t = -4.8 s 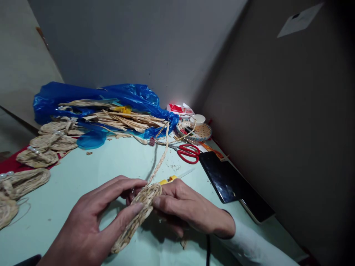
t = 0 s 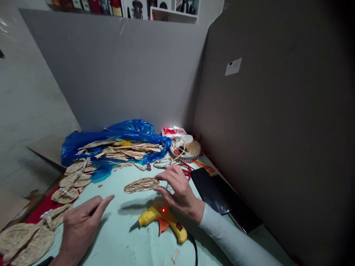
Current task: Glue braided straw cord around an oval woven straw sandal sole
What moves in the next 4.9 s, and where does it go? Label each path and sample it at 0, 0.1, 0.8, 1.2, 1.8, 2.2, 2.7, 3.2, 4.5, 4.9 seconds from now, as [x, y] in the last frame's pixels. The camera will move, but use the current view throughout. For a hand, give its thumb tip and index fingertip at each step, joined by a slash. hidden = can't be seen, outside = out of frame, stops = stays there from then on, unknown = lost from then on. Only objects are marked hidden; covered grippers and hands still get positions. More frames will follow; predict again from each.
oval woven straw sole with braided cord: [141, 185] [141, 186] [140, 189] [138, 195] [141, 202] [139, 206] [138, 201] [137, 199] [137, 207] [138, 201]
left hand: [112, 199]/[101, 217] [113, 198]/[113, 206] [106, 199]/[108, 207] [106, 217]/[108, 218] [146, 195]/[143, 200] [145, 195]/[142, 202] [135, 182]/[138, 174] [128, 182]/[130, 183] [143, 195]/[141, 200] [142, 188]/[145, 188]
right hand: [155, 188]/[155, 183] [154, 189]/[154, 183] [154, 190]/[154, 185] [151, 196]/[150, 190] [149, 200]/[145, 198] [148, 201]/[145, 200] [150, 199]/[148, 193] [148, 198]/[149, 191] [150, 199]/[146, 197] [151, 198]/[148, 192]

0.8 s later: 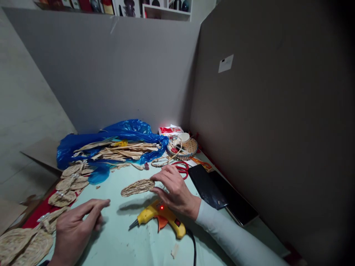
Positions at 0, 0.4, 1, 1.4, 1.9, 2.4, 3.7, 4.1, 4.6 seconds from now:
oval woven straw sole with braided cord: [138, 188] [135, 194] [139, 201] [137, 204] [135, 200] [135, 198] [135, 206] [136, 200] [134, 199]
left hand: [103, 200]/[106, 208] [103, 216]/[105, 218] [143, 193]/[141, 199] [142, 194]/[140, 201] [132, 181]/[135, 173] [125, 182]/[127, 183] [140, 194]/[139, 199] [139, 187]/[143, 187] [134, 182]/[138, 186]
right hand: [151, 188]/[151, 183] [148, 194]/[147, 188] [146, 198]/[143, 196] [146, 200]/[143, 199] [147, 197]/[146, 192] [146, 196]/[147, 190] [148, 198]/[143, 195] [149, 196]/[145, 191] [148, 196]/[146, 190]

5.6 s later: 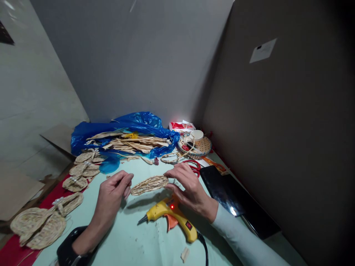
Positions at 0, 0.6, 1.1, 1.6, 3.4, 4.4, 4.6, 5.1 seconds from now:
oval woven straw sole with braided cord: [149, 185] [148, 186] [149, 186] [152, 179] [146, 185] [143, 191] stops
left hand: [133, 174]/[133, 170] [138, 174]/[137, 170] [137, 176]/[134, 172] [140, 176]/[140, 173] [143, 204]/[147, 193] [141, 197]/[132, 180] [139, 194]/[133, 182] [136, 197]/[131, 183]
right hand: [165, 186]/[164, 179] [164, 187]/[163, 182] [164, 188]/[163, 181] [169, 181]/[169, 173] [173, 181]/[172, 173] [168, 189]/[166, 180] [166, 191]/[165, 182] [164, 192]/[165, 181]

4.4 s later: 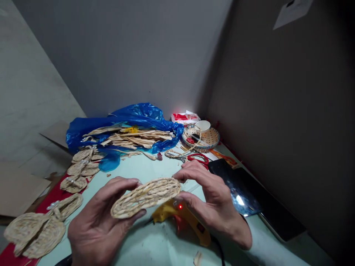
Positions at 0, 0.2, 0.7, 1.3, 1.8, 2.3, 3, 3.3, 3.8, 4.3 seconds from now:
oval woven straw sole with braided cord: [146, 197] [145, 196] [146, 198] [150, 185] [151, 187] [150, 188] [157, 197] [157, 205] [148, 194] [126, 177]
left hand: [144, 204]/[131, 184] [141, 200]/[132, 187] [137, 203]/[130, 187] [141, 187]/[126, 165] [143, 189]/[133, 175] [145, 189]/[133, 179] [142, 188]/[144, 187] [157, 197]/[153, 195] [148, 190]/[142, 187] [126, 175]/[121, 173]
right hand: [178, 194]/[174, 182] [175, 197]/[172, 184] [172, 196]/[173, 183] [176, 187]/[176, 178] [175, 191]/[173, 182] [174, 190]/[172, 182] [177, 189]/[171, 180] [175, 195]/[167, 182] [181, 173]/[177, 169] [182, 215]/[188, 216]

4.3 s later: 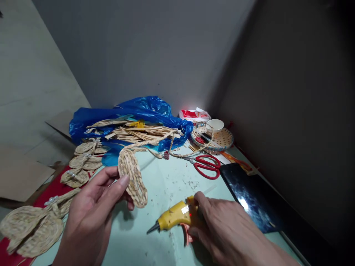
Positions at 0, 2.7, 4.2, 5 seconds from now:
oval woven straw sole with braided cord: [133, 178] hidden [123, 180] [118, 179]

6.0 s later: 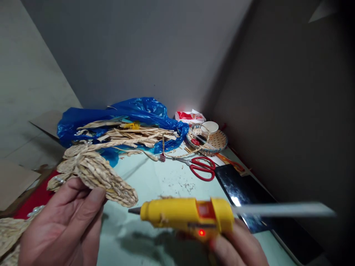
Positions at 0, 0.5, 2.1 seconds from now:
oval woven straw sole with braided cord: [105, 179] [110, 177] [150, 199]
yellow hot glue gun: [194, 218] [177, 202] [189, 197]
left hand: [107, 175]/[100, 161] [113, 176]/[105, 165] [161, 214]/[157, 194]
right hand: [200, 232]/[187, 229] [177, 200]/[180, 234] [161, 224]/[159, 222]

